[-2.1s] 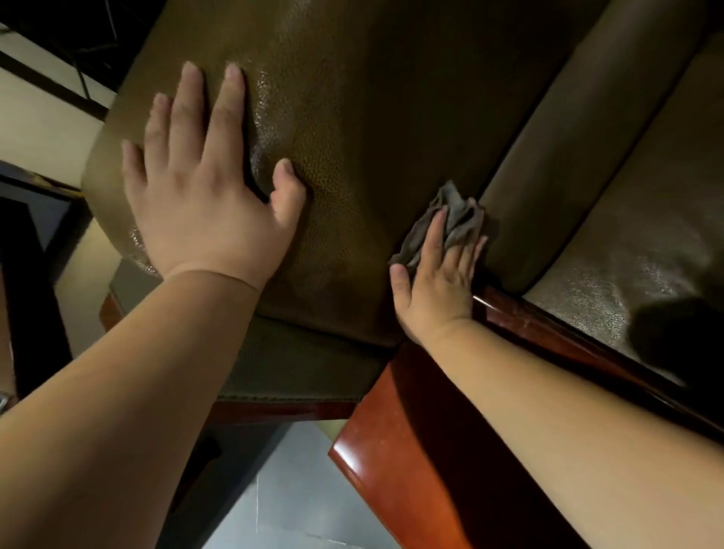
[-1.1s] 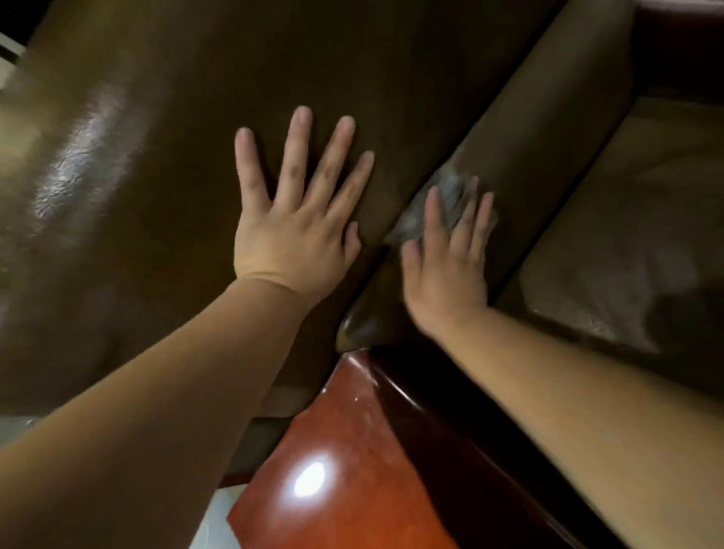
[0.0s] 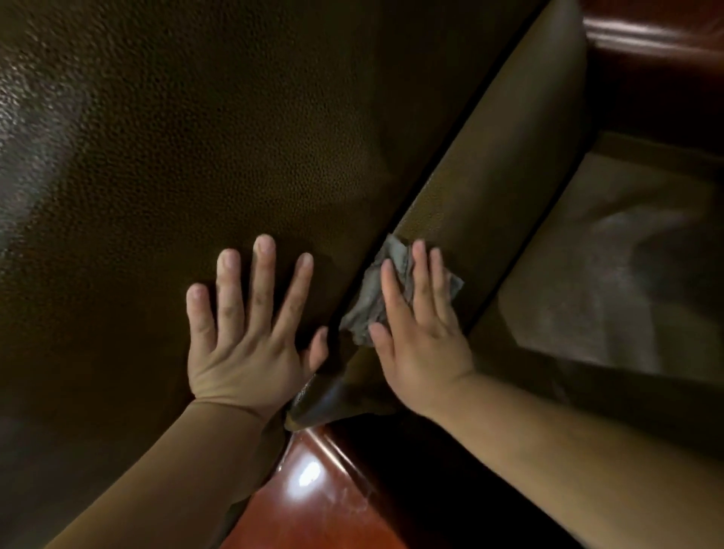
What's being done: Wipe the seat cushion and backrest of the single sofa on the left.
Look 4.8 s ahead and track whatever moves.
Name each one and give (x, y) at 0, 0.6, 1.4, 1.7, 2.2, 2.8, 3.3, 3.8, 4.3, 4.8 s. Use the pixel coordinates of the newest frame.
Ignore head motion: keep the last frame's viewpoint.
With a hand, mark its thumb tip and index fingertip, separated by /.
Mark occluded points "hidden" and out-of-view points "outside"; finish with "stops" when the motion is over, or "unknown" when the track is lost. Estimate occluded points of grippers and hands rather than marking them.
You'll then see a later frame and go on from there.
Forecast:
small grey cleaning cloth: (390, 289) (471, 155) (494, 161) (542, 58) (537, 93) (522, 169) (528, 193) (488, 250) (478, 276) (458, 316)
left hand: (316, 316)/(295, 253) (424, 248)/(419, 170) (441, 268)/(444, 192) (441, 268)/(440, 192) (441, 271)/(441, 192) (445, 275)/(455, 206) (451, 277)/(458, 203) (455, 270)/(459, 200) (450, 265)/(456, 196) (418, 298)/(425, 244)
right hand: (373, 323)/(386, 262) (457, 181)/(474, 122) (461, 196)/(485, 139) (517, 76)/(549, 24) (517, 108)/(562, 77) (492, 172)/(538, 160) (509, 197)/(530, 186) (465, 267)/(489, 230) (452, 293)/(487, 256) (439, 328)/(468, 298)

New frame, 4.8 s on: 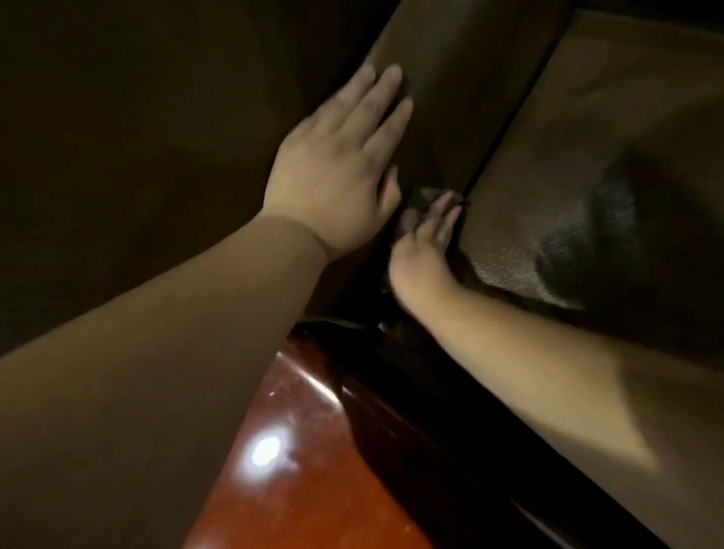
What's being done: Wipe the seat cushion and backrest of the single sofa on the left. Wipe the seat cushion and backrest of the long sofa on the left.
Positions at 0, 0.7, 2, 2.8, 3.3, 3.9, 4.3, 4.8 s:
small grey cleaning cloth: (428, 206) (376, 270) (405, 127) (558, 392) hidden hidden hidden hidden
left hand: (387, 155)/(394, 86) (308, 325)/(302, 248) (307, 324)/(303, 245) (471, 501)/(433, 437) unknown
right hand: (409, 212)/(437, 194) (351, 246)/(383, 256) (377, 158)/(418, 108) (554, 411)/(533, 372) unknown

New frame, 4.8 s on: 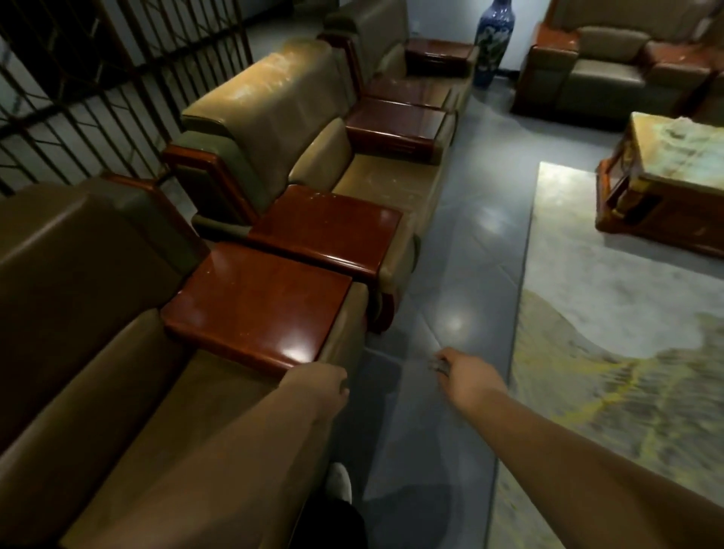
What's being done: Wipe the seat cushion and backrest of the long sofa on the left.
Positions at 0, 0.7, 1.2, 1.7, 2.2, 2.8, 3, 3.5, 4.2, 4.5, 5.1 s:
small grey cleaning cloth: (440, 364) (456, 286) (511, 234) (512, 195) (480, 150) (436, 171) (425, 183) (408, 205) (409, 214) (415, 220) (409, 216)
left hand: (348, 388)/(342, 378) (373, 280)/(368, 283) (430, 224)/(424, 230) (445, 194)/(436, 199) (426, 146)/(419, 152) (408, 173)/(402, 189) (411, 185)/(398, 186) (400, 202)/(390, 205) stops
right hand: (436, 369)/(438, 366) (448, 284)/(451, 288) (507, 233)/(512, 238) (508, 192)/(514, 202) (478, 147)/(483, 157) (433, 166)/(438, 176) (423, 177)/(424, 184) (411, 212)/(401, 211) (412, 221)/(399, 217) (420, 227)/(409, 226) (416, 224)/(403, 221)

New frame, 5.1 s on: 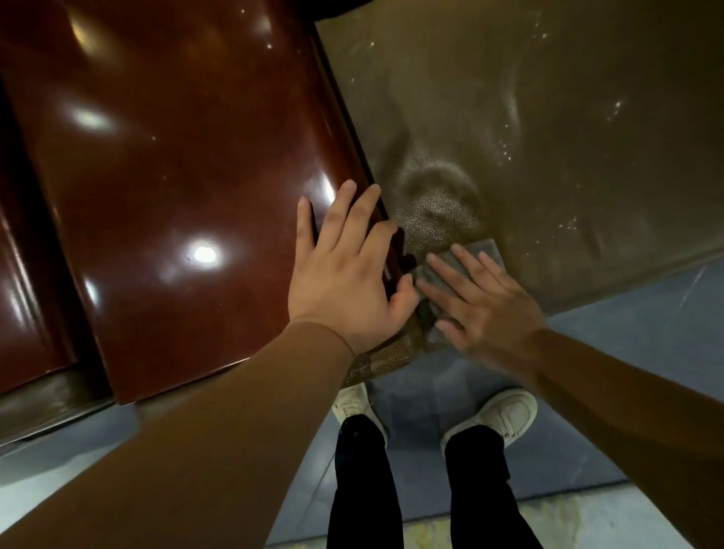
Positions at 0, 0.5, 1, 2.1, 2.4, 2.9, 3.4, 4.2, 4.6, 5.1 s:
small grey cleaning cloth: (459, 277) (447, 255) (439, 234) (417, 168) (403, 138) (402, 140) (395, 128) (389, 83) (415, 142) (385, 93)
left hand: (404, 273)/(387, 226) (391, 243)/(330, 173) (391, 253)/(332, 179) (327, 101)/(275, 54) (327, 106)/(278, 54) (325, 106)/(276, 54) (326, 107)/(276, 54) (327, 105)/(277, 53) (323, 94)/(277, 51) (286, 16)/outside
right hand: (442, 316)/(429, 276) (432, 295)/(412, 255) (426, 277)/(406, 237) (408, 212)/(387, 184) (379, 178)/(366, 131) (383, 178)/(367, 143) (381, 171)/(363, 135) (388, 121)/(369, 101) (429, 194)/(395, 155) (378, 137)/(360, 109)

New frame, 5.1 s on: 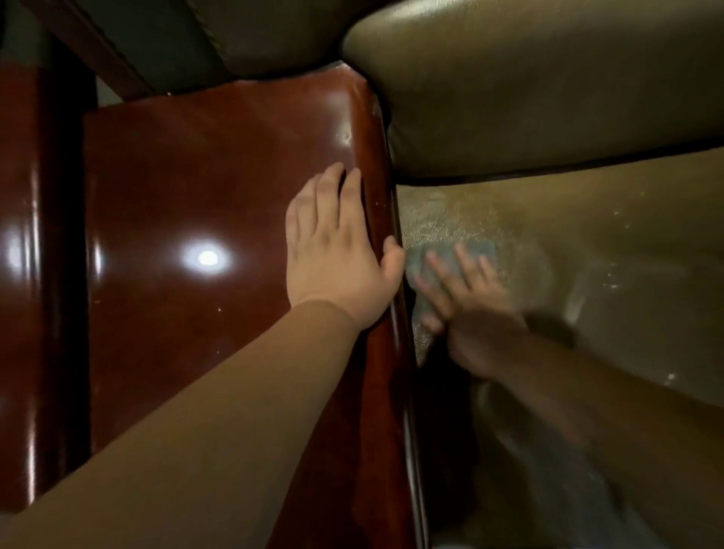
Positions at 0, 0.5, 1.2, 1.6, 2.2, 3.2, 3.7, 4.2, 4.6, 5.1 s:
small grey cleaning cloth: (452, 277) (447, 264) (443, 218) (454, 272) (539, 193) (542, 209) (514, 207) (487, 217) (533, 221) (532, 266)
right hand: (435, 319)/(422, 279) (429, 297)/(416, 260) (421, 243)/(414, 211) (452, 304)/(420, 264) (503, 198)/(520, 180) (517, 210)/(528, 211) (477, 229)/(496, 191) (453, 243)/(457, 206) (504, 237)/(516, 210) (512, 295)/(520, 240)

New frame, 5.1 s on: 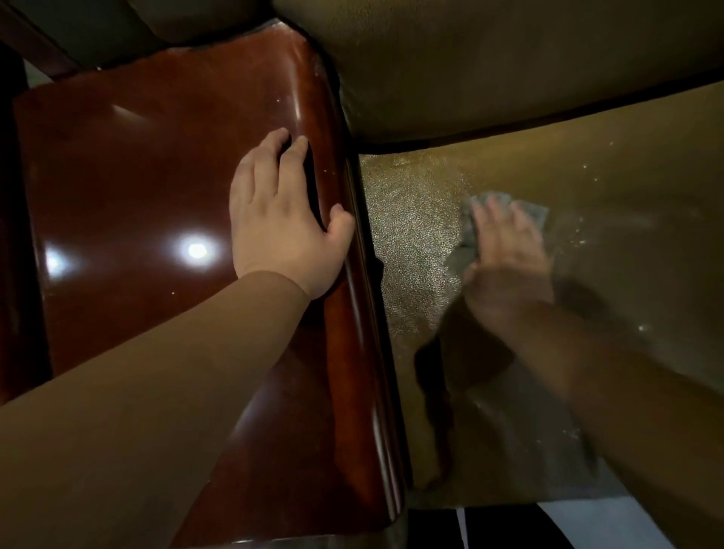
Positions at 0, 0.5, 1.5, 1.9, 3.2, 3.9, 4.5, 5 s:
small grey cleaning cloth: (498, 232) (505, 251) (507, 332) (547, 337) (522, 434) (684, 419) (633, 371) (562, 370)
left hand: (336, 202)/(293, 140) (337, 217)/(302, 163) (399, 365)/(389, 342) (390, 363)/(384, 339) (421, 440)/(405, 413) (411, 432)/(401, 416) (415, 439)/(408, 401) (416, 442)/(409, 394)
right hand: (479, 264)/(485, 207) (463, 280)/(480, 230) (473, 373)/(481, 315) (497, 368)/(524, 317) (528, 466)/(501, 415) (652, 437)/(677, 389) (579, 382)/(606, 337) (532, 400)/(541, 348)

